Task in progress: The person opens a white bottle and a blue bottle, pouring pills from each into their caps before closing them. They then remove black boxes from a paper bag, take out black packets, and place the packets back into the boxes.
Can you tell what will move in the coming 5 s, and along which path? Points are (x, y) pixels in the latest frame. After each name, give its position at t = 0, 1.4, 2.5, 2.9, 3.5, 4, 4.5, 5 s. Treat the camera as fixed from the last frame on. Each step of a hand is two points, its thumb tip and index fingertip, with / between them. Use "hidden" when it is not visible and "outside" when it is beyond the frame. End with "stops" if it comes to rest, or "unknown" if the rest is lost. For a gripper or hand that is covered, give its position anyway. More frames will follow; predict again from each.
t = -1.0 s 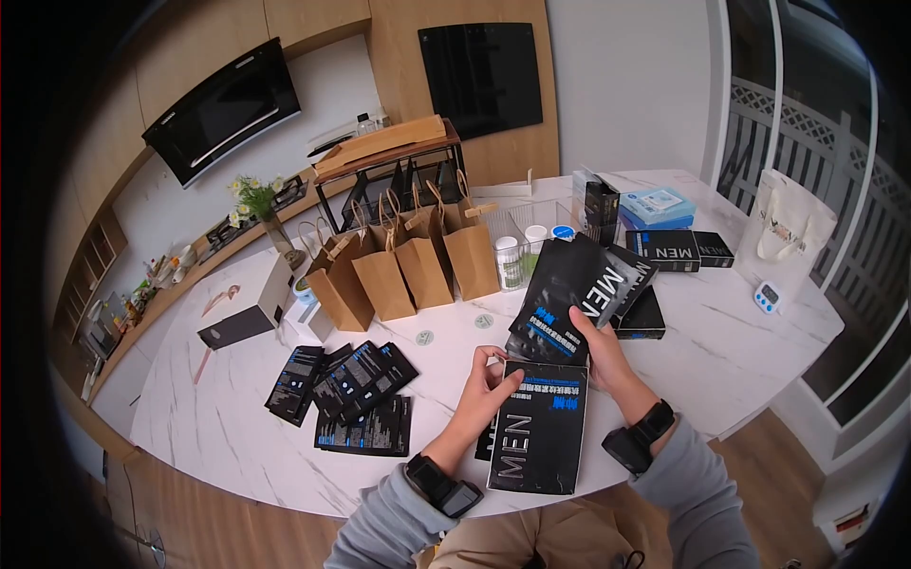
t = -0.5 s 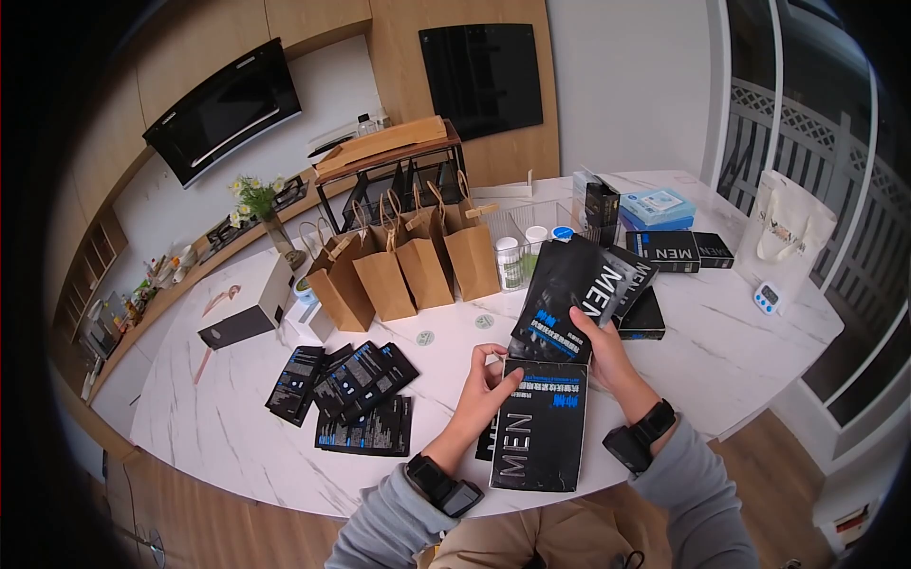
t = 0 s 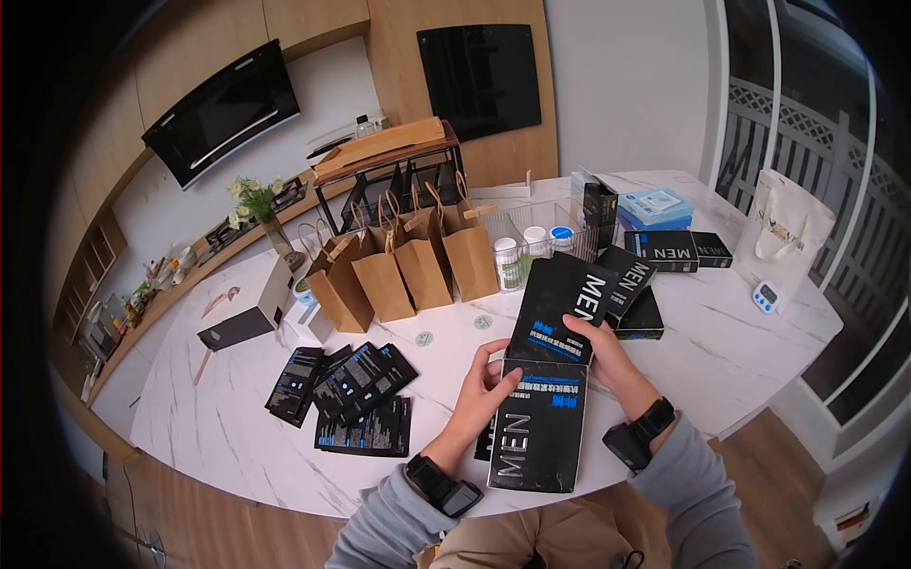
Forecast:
black MEN box: (538, 425) (535, 429) (534, 423) (533, 423) (536, 425) (524, 413) (497, 370) (504, 358)
bunch of black MEN packets: (562, 312) (552, 339) (535, 354) (534, 355) hidden hidden hidden hidden
left hand: (520, 374)/(512, 344) (521, 373)/(509, 331) (516, 369)/(500, 339) (515, 370)/(498, 343) (526, 512)/(551, 433) (478, 473)/(491, 408) (432, 383)/(434, 346) (453, 358)/(434, 339)
right hand: (568, 317)/(561, 306) (575, 308)/(569, 298) (549, 341)/(541, 340) (540, 355)/(536, 346) (545, 362)/(540, 350) (544, 356)/(544, 350) (552, 345)/(549, 344) (569, 338)/(568, 334)

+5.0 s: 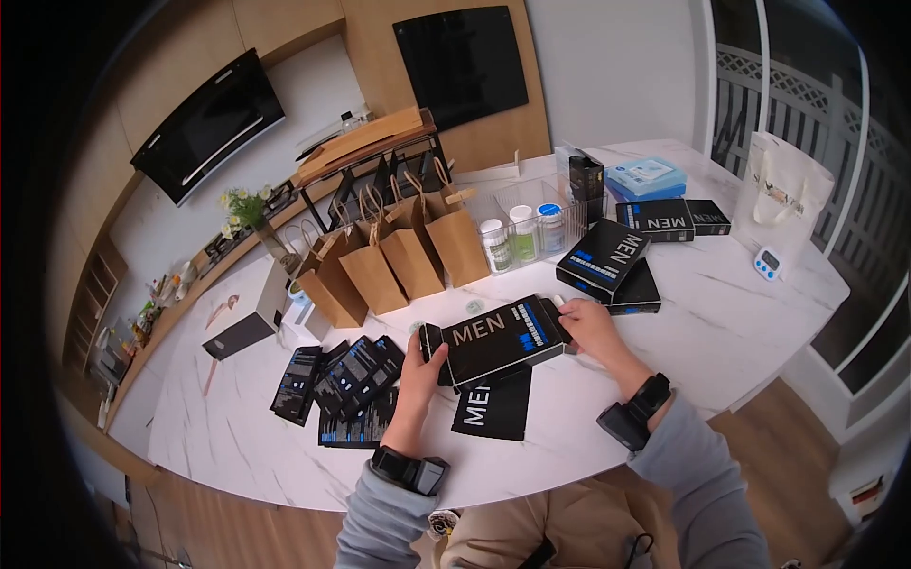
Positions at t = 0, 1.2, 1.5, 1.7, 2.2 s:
right hand: (562, 317)/(561, 313) (533, 328)/(528, 314) (532, 329)/(530, 313) (538, 322)/(531, 306) (559, 304)/(554, 281)

